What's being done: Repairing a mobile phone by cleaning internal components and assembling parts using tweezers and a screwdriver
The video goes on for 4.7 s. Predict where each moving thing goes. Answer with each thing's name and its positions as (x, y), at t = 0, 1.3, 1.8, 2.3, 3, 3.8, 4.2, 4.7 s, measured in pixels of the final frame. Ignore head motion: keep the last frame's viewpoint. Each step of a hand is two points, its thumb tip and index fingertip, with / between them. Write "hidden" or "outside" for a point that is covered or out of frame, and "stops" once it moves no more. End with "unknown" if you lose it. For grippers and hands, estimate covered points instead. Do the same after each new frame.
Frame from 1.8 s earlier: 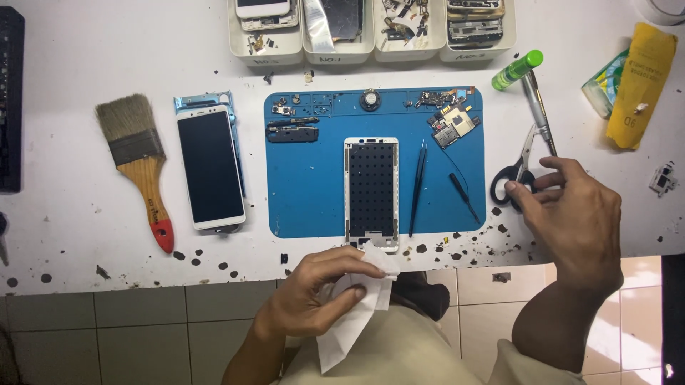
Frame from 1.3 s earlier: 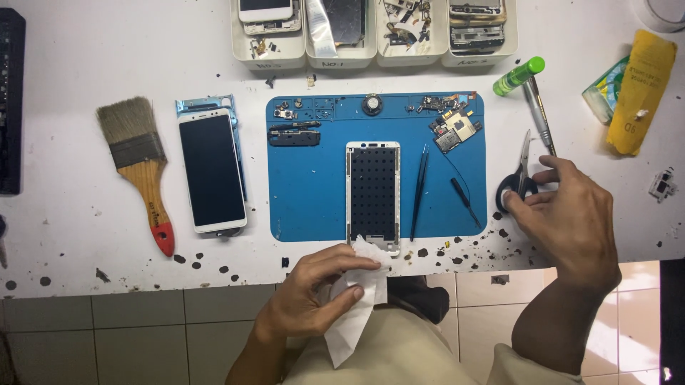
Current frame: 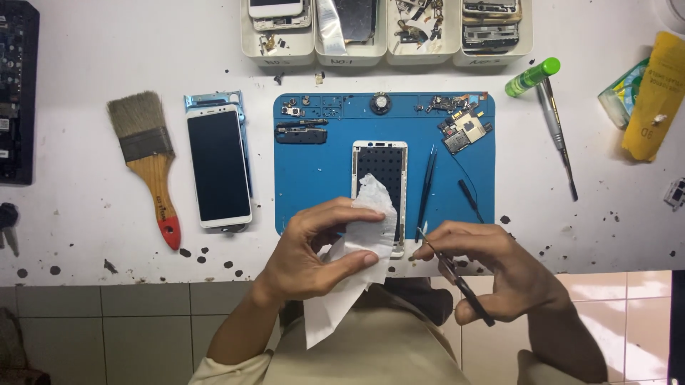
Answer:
black-handled scissors: (456, 280) (437, 269) (545, 205) (534, 199) (555, 205) stops
large white tissue sheet: (348, 264) (387, 282) (340, 257) (337, 231) (438, 235) (622, 84) stops
small white tissue piece: hidden (417, 210) (332, 176) (314, 153) (364, 169) (331, 167) (384, 151) (396, 141)
yellow paper packet: (655, 97) (655, 97) (655, 97) (655, 97) (655, 97) (669, 109) (684, 123) (684, 123)
green tissue packet: (623, 94) (623, 94) (623, 94) (623, 94) (623, 94) (651, 77) (668, 66) (668, 66)
left hand: (379, 257)/(382, 217) (411, 279)/(422, 224) (358, 237)/(340, 177) (354, 207)/(322, 159) (408, 243)/(370, 176) (339, 191)/(321, 143) (380, 176)/(372, 106) (390, 145)/(397, 133)
right hand: (456, 319)/(418, 253) (433, 308)/(411, 269) (536, 226)/(547, 197) (530, 213)/(528, 195) (444, 245)/(456, 230) unknown

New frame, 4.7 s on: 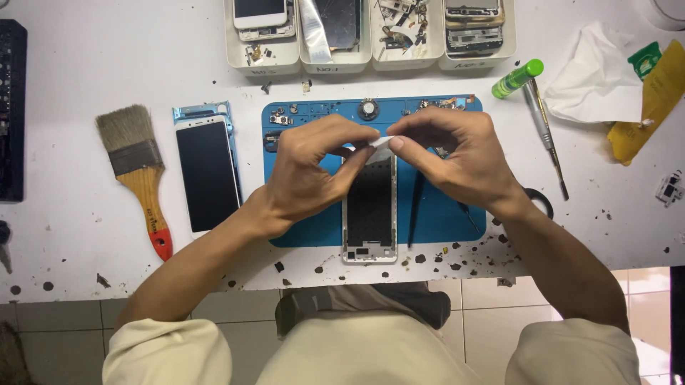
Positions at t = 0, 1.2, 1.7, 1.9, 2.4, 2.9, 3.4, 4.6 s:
small white tissue piece: (380, 147) (377, 159) (387, 156) (389, 155) (436, 130) (439, 112) hidden (385, 182)
left hand: (374, 151)/(380, 138) (372, 148)/(380, 150) (372, 158)/(388, 155) (374, 154)/(392, 155) (245, 196)/(250, 174) (272, 231)/(275, 219) (270, 193)/(308, 167) (379, 195)/(388, 187)
right hand: (390, 146)/(387, 135) (385, 159)/(380, 147) (392, 158)/(391, 122) (394, 160)/(390, 123) (443, 124)/(435, 122) (446, 117)/(442, 108) (505, 103)/(494, 111) (389, 180)/(381, 189)

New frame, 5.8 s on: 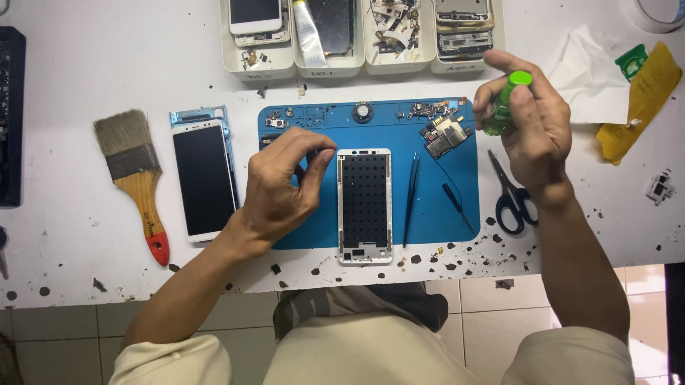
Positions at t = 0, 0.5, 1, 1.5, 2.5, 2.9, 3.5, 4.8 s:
small green bottle: (507, 101) (509, 111) (467, 143) (452, 163) (436, 173) (425, 175) (420, 169) (507, 95)
left hand: (332, 150)/(333, 148) (343, 157)/(344, 155) (362, 167)/(373, 164) (402, 165)/(428, 162) (424, 176)/(433, 169) (379, 189)/(421, 180) (384, 185)/(415, 167) (335, 128)/(344, 125)
right hand: (516, 91)/(491, 57) (506, 121)/(481, 124) (481, 131)/(430, 129) (421, 155)/(433, 170) (410, 176)/(429, 178) (418, 173)/(431, 183) (403, 182)/(416, 174) (494, 79)/(500, 63)

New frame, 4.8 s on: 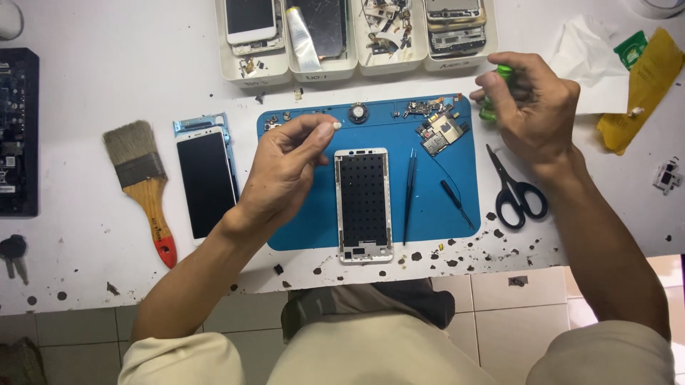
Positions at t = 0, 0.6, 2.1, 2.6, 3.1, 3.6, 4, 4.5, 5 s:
small white tissue piece: (336, 125) (291, 135) (349, 186) (350, 185) (351, 186) (360, 200) (383, 144) (376, 145) (375, 143)
black tweezers: (409, 196) (409, 196) (419, 203) (420, 204) (419, 205) (418, 210) (441, 146) (428, 144) (426, 146)
left hand: (328, 130)/(337, 127) (287, 143)/(290, 135) (345, 187)/(349, 180) (346, 188)/(350, 181) (348, 191)/(351, 183) (358, 203)/(355, 185) (363, 209)/(365, 186) (377, 221)/(380, 185) (376, 220)/(379, 185)
right hand: (484, 76)/(489, 60) (491, 107)/(529, 47) (407, 206)/(433, 200) (407, 206)/(432, 205) (399, 207)/(406, 201) (396, 210)/(389, 208) (412, 145)/(409, 142) (403, 144)/(396, 138) (400, 145)/(393, 140)

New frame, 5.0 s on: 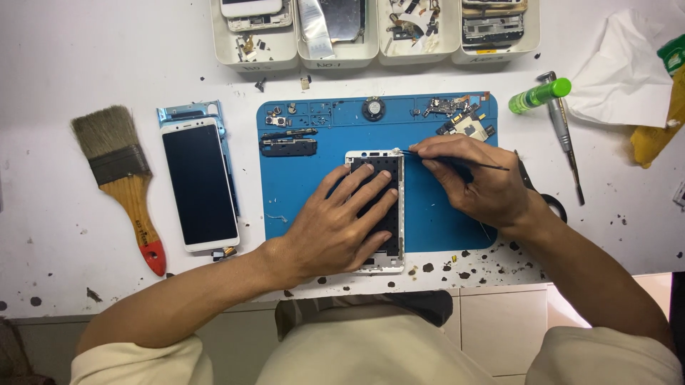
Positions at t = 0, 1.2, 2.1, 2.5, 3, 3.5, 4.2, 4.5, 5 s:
black tweezers: (455, 159) (445, 167) (462, 145) (459, 149) (446, 159) (448, 164) (447, 166) (446, 166) (441, 175)
right hand: (424, 155)/(418, 151) (416, 161)/(410, 157) (434, 144)/(431, 140) (429, 147)/(425, 140) (419, 153)/(410, 149) (420, 155)/(413, 153) (420, 157)/(412, 153) (418, 158)/(408, 156) (412, 165)/(404, 163)

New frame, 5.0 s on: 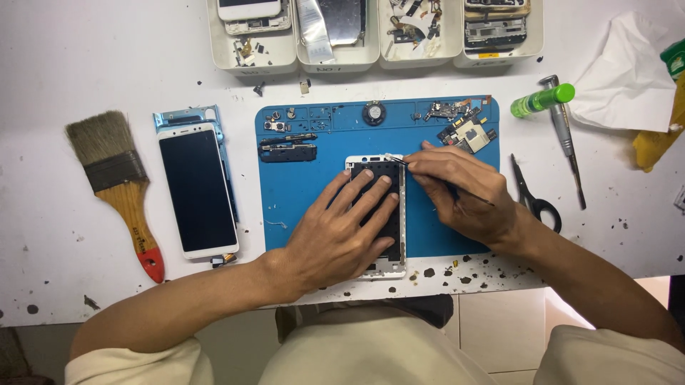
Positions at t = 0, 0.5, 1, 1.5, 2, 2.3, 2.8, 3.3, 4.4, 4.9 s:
black tweezers: (444, 182) (441, 185) (440, 184) (442, 183) (430, 191) (437, 184) (433, 188) (437, 184) (433, 190) (433, 189)
right hand: (414, 172)/(407, 169) (410, 176)/(399, 172) (409, 173)/(401, 169) (414, 172)/(408, 167) (400, 176)/(392, 173) (408, 173)/(404, 170) (402, 175)/(398, 172) (408, 170)/(400, 166) (401, 172)/(390, 169) (402, 173)/(394, 169)

